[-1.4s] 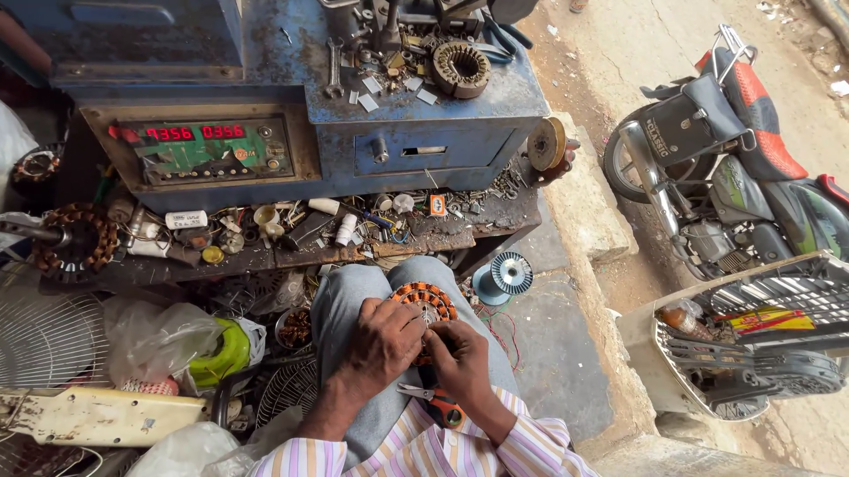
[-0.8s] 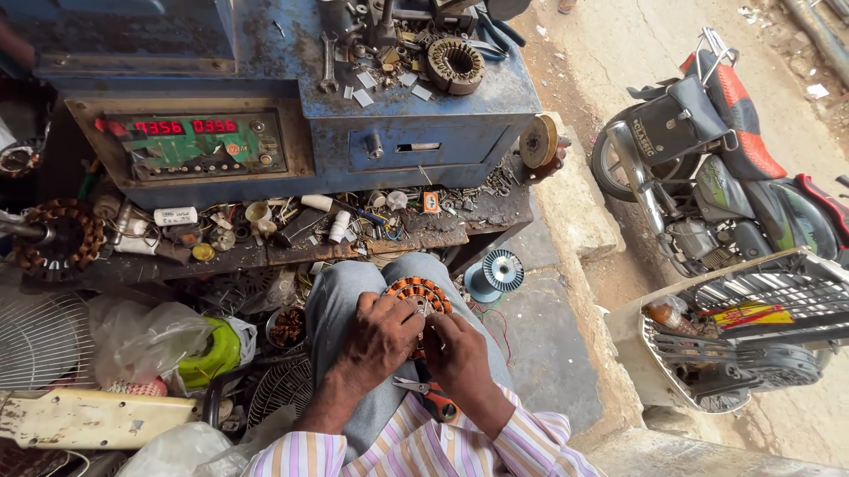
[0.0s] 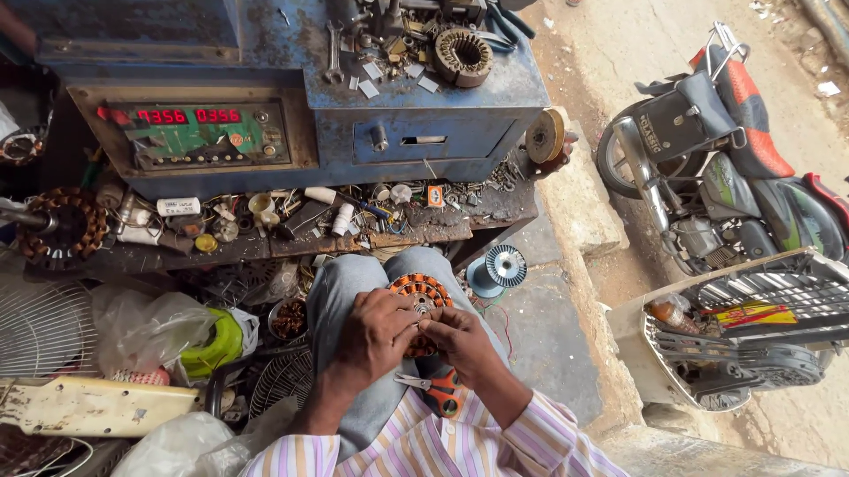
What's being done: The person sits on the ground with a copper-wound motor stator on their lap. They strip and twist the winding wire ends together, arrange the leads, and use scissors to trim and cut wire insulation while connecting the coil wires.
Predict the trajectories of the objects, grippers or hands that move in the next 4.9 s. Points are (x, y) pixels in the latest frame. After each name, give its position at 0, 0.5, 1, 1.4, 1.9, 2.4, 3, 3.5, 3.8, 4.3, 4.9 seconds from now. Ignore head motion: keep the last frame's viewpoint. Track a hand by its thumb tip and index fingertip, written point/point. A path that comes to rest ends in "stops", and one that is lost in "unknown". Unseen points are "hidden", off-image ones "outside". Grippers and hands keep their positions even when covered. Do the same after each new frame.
copper-wound motor stator: (419, 309) (414, 304) (417, 311) (393, 293) (391, 293) (389, 291) (382, 282) (393, 293) (398, 300) (386, 304) (388, 303)
orange-handled scissors: (438, 388) (438, 388) (438, 388) (438, 388) (417, 379) (437, 323) (420, 325) (436, 376) (428, 380) (438, 382) (438, 382)
left hand: (417, 333)/(414, 313) (401, 309)/(397, 313) (419, 359)/(430, 276) (407, 307)/(399, 293) (399, 303)/(390, 300) (404, 306)/(399, 304) (419, 303)/(412, 299) (391, 324)/(367, 238) (396, 347)/(406, 263) (418, 344)/(349, 284) (418, 288)/(416, 281)
right hand: (425, 322)/(421, 325) (419, 341)/(417, 325) (436, 336)/(427, 328) (410, 310)/(403, 304) (436, 401)/(416, 363) (450, 342)/(434, 312) (423, 332)/(415, 312) (453, 396)/(435, 376) (441, 386)/(439, 381) (405, 285)/(399, 276) (468, 358)/(454, 339)

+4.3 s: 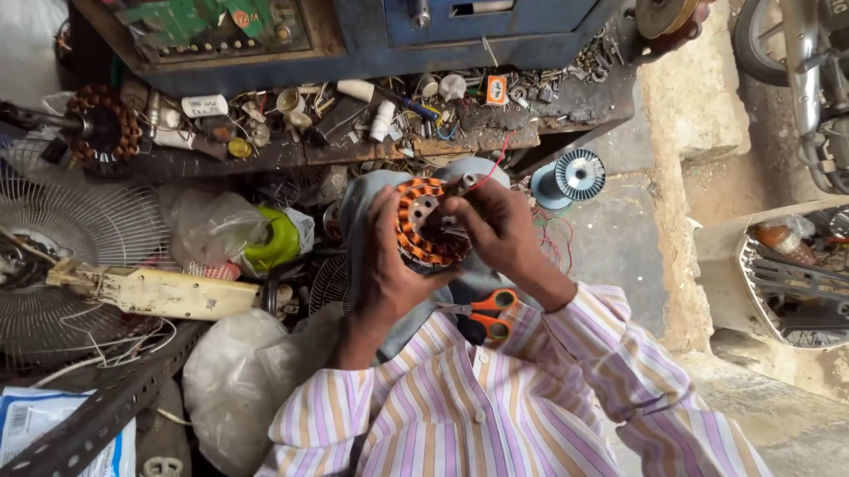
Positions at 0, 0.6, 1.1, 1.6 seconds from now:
copper-wound motor stator: (431, 223) (432, 223) (412, 213) (412, 212)
orange-handled scissors: (483, 313) (483, 313) (519, 298) (504, 250)
left hand: (463, 270)/(391, 196) (469, 209)/(467, 200) (468, 208)/(469, 201) (475, 218)/(470, 217)
right hand: (455, 202)/(450, 192) (516, 291)/(503, 269) (515, 321)/(500, 276) (512, 271)/(495, 221)

